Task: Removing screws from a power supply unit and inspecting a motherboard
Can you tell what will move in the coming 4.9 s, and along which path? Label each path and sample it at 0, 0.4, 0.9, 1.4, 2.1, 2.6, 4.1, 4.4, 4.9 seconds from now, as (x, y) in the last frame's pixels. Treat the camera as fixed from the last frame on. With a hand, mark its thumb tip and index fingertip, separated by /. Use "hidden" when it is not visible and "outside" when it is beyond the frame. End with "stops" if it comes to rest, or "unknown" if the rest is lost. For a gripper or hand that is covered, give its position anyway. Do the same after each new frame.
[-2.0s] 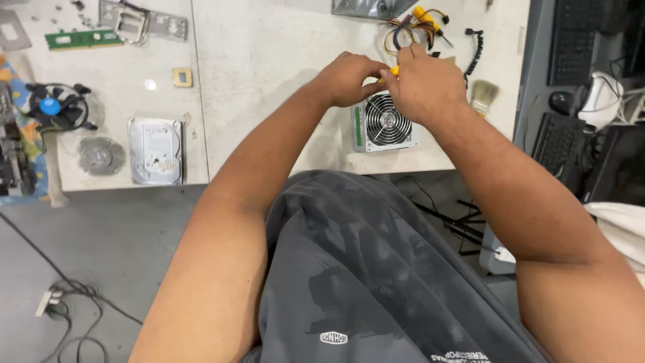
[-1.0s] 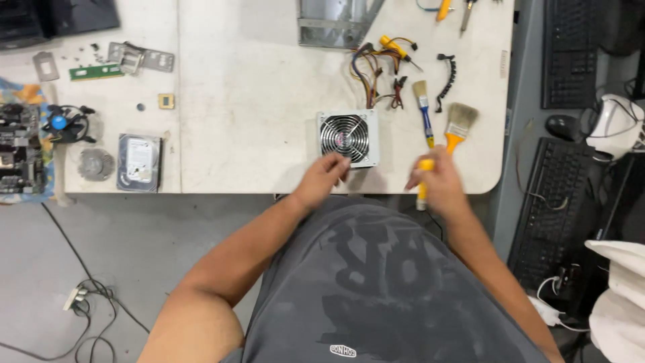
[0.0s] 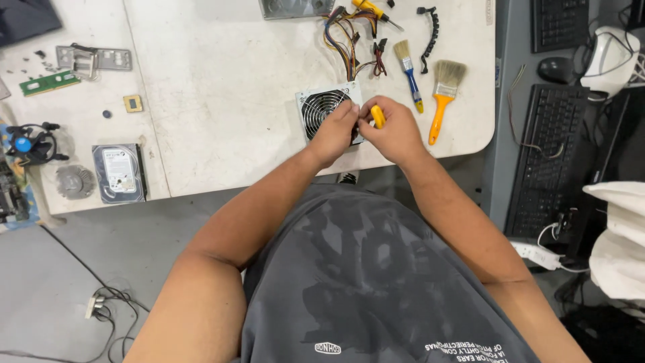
grey power supply unit with fan: (329, 116) (329, 116) (329, 116) (329, 116) (329, 116) (340, 116) stops
yellow screwdriver with white collar: (379, 119) (380, 146) (385, 178) (392, 170) (411, 163) (408, 157) (388, 106) (385, 110) (380, 110)
left hand: (354, 106)/(357, 120) (361, 133)/(362, 145) (367, 169)/(369, 178) (369, 172)/(369, 177) (372, 149)/(355, 86) (383, 124)/(353, 83) (362, 144)/(363, 146) (363, 144)/(364, 145) (363, 156)/(362, 153)
right hand: (358, 121)/(361, 114) (364, 144)/(365, 139) (369, 178)/(372, 169) (375, 175)/(375, 166) (395, 172)/(398, 166) (389, 156)/(388, 149) (364, 103)/(389, 114) (360, 108)/(383, 118) (359, 107)/(377, 119)

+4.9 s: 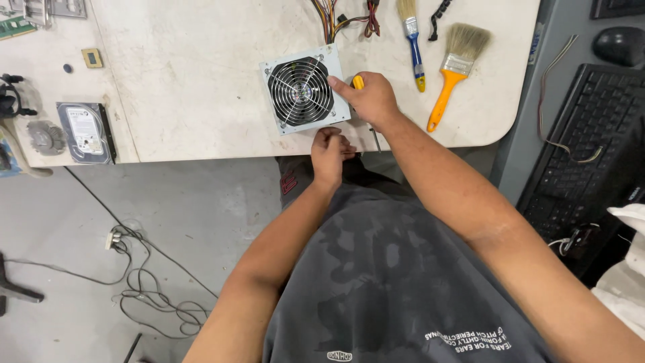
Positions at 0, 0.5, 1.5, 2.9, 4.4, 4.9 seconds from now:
grey power supply unit with fan: (305, 91) (317, 85) (327, 91) (319, 88) (300, 85) (297, 87)
yellow screwdriver with white collar: (360, 86) (380, 143) (338, 153) (386, 131) (355, 132) (360, 133)
left hand: (339, 137)/(340, 133) (339, 131)/(330, 48) (346, 128)/(354, 67) (342, 123)/(353, 85) (328, 120)/(321, 111) (321, 113)/(313, 111)
right hand: (333, 79)/(356, 96) (356, 136)/(364, 144) (343, 120)/(339, 122) (382, 116)/(383, 113) (346, 116)/(348, 112) (359, 113)/(358, 112)

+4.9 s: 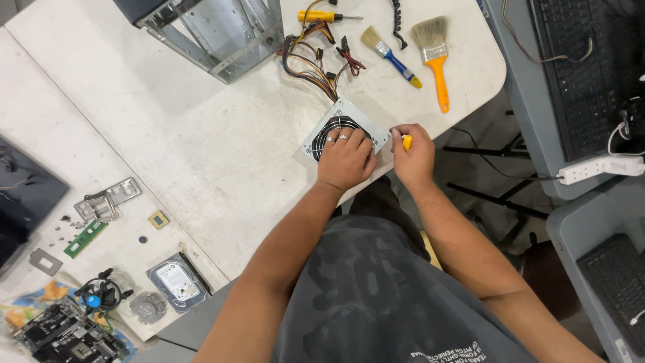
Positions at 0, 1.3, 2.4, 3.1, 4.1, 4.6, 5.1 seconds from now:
yellow screwdriver with white collar: (407, 143) (401, 143) (417, 149) (415, 140) (414, 137) (424, 133) (397, 143)
left hand: (371, 146)/(364, 149) (371, 145)/(364, 147) (378, 147)/(379, 137) (379, 149)/(381, 141) (378, 152)/(380, 141) (379, 152)/(380, 142) (392, 159)/(390, 136)
right hand: (397, 129)/(395, 129) (387, 139)/(394, 133) (413, 136)/(416, 138) (421, 133)/(419, 131) (415, 128)/(423, 129) (434, 124)/(436, 123) (382, 136)/(410, 149)

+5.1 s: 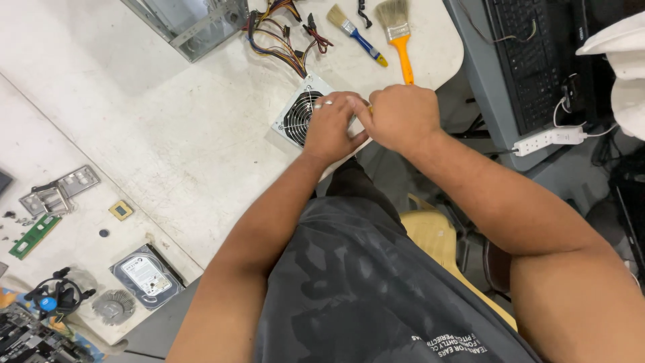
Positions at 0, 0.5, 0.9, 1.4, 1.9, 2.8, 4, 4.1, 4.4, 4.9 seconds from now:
yellow screwdriver with white collar: (371, 109) (374, 99) (374, 112) (369, 114) (384, 114) (390, 115) (433, 103) (448, 115) (451, 110) (395, 139)
left hand: (366, 131)/(364, 107) (375, 109)/(382, 100) (387, 116)/(397, 105) (383, 113)/(381, 107) (390, 114)/(386, 109) (389, 119)/(382, 108) (234, 168)/(235, 156) (259, 175)/(253, 163) (263, 164)/(261, 163) (250, 191)/(246, 184)
right hand: (357, 101)/(383, 115) (382, 105)/(392, 91) (375, 106)/(386, 95) (373, 107)/(395, 103) (393, 115)/(391, 98) (389, 117)/(405, 98) (465, 89)/(468, 98) (488, 88)/(477, 95) (451, 81)/(449, 89) (380, 141)/(386, 143)

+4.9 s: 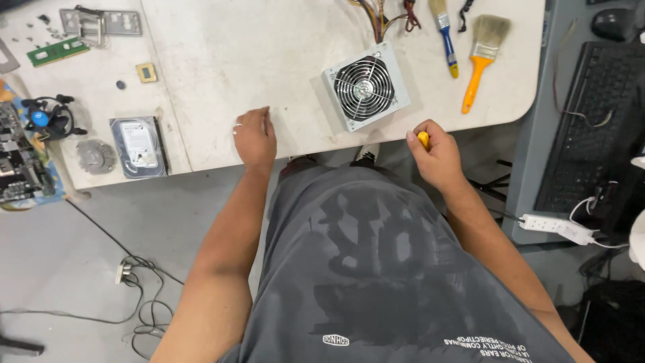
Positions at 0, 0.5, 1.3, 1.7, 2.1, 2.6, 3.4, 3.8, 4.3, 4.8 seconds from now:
yellow screwdriver with white collar: (423, 140) (378, 166) (347, 153) (349, 152) (358, 151) (359, 157) (356, 154) (351, 158) (346, 160) (357, 159)
left hand: (267, 118)/(267, 110) (291, 113)/(287, 108) (331, 143)/(334, 150) (330, 144)/(327, 154) (337, 144)/(336, 146) (338, 150)/(338, 151) (338, 142)/(339, 146) (335, 142)/(336, 145) (338, 138)/(338, 139) (339, 134)/(349, 126)
right hand: (410, 135)/(414, 139) (364, 163)/(368, 161) (328, 143)/(332, 140) (324, 150)/(330, 146) (333, 145)/(336, 139) (339, 150)/(340, 144) (339, 144)/(341, 141) (336, 144)/(337, 140) (338, 142)/(338, 138) (350, 131)/(352, 132)

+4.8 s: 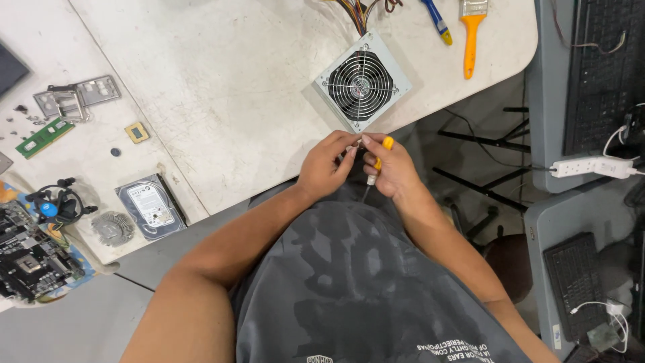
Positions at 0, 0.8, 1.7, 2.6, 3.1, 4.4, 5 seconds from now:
yellow screwdriver with white collar: (378, 164) (373, 171) (375, 159) (375, 157) (382, 153) (447, 130) (444, 128)
left hand: (355, 148)/(363, 136) (356, 156)/(354, 153) (339, 95)/(330, 69) (340, 98)/(330, 69) (341, 99)/(330, 66) (364, 130)/(357, 133) (366, 132)/(360, 132)
right hand: (363, 138)/(364, 137) (356, 157)/(361, 157) (361, 131)/(369, 136) (354, 129)/(365, 137) (360, 132)/(364, 135) (445, 124)/(439, 124) (440, 122)/(432, 122)

